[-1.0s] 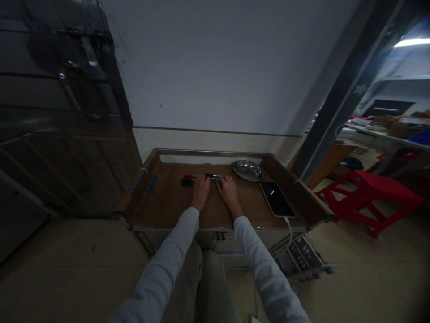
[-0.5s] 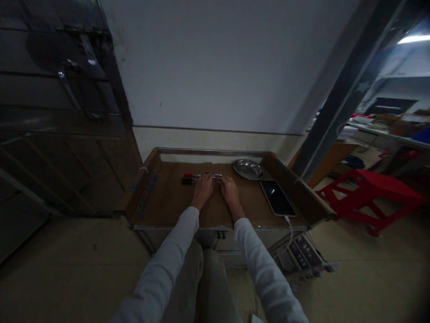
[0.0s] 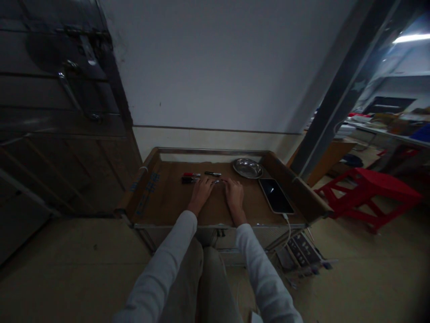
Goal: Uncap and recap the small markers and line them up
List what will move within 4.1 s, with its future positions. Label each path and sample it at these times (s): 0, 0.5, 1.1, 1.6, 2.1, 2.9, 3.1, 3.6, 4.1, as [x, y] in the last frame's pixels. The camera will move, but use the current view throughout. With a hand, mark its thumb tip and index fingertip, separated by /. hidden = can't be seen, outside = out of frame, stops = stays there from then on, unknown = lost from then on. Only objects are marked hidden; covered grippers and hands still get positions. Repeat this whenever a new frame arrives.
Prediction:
small black-capped marker: [216, 180] [194, 182] [189, 184] [189, 184] [189, 184] [189, 184] [189, 184] hidden hidden
small black-capped marker: [213, 173] [213, 173] [213, 173] [213, 173] [219, 181] [209, 186] [208, 188] [195, 186] [193, 188]
left hand: [214, 185]/[214, 182] [199, 183]/[198, 181] [207, 184]/[208, 184] [211, 182]/[213, 180] [217, 185]/[219, 183] [206, 183]/[208, 182] [205, 185]/[206, 184] [195, 179]/[196, 176] [196, 190]/[198, 186]
right hand: [225, 182]/[223, 181] [219, 184]/[214, 175] [219, 181]/[219, 180] [217, 183]/[215, 182] [225, 181]/[222, 180] [211, 194]/[211, 175] [213, 193]/[210, 180] [257, 193]/[270, 187] [262, 194]/[286, 192]

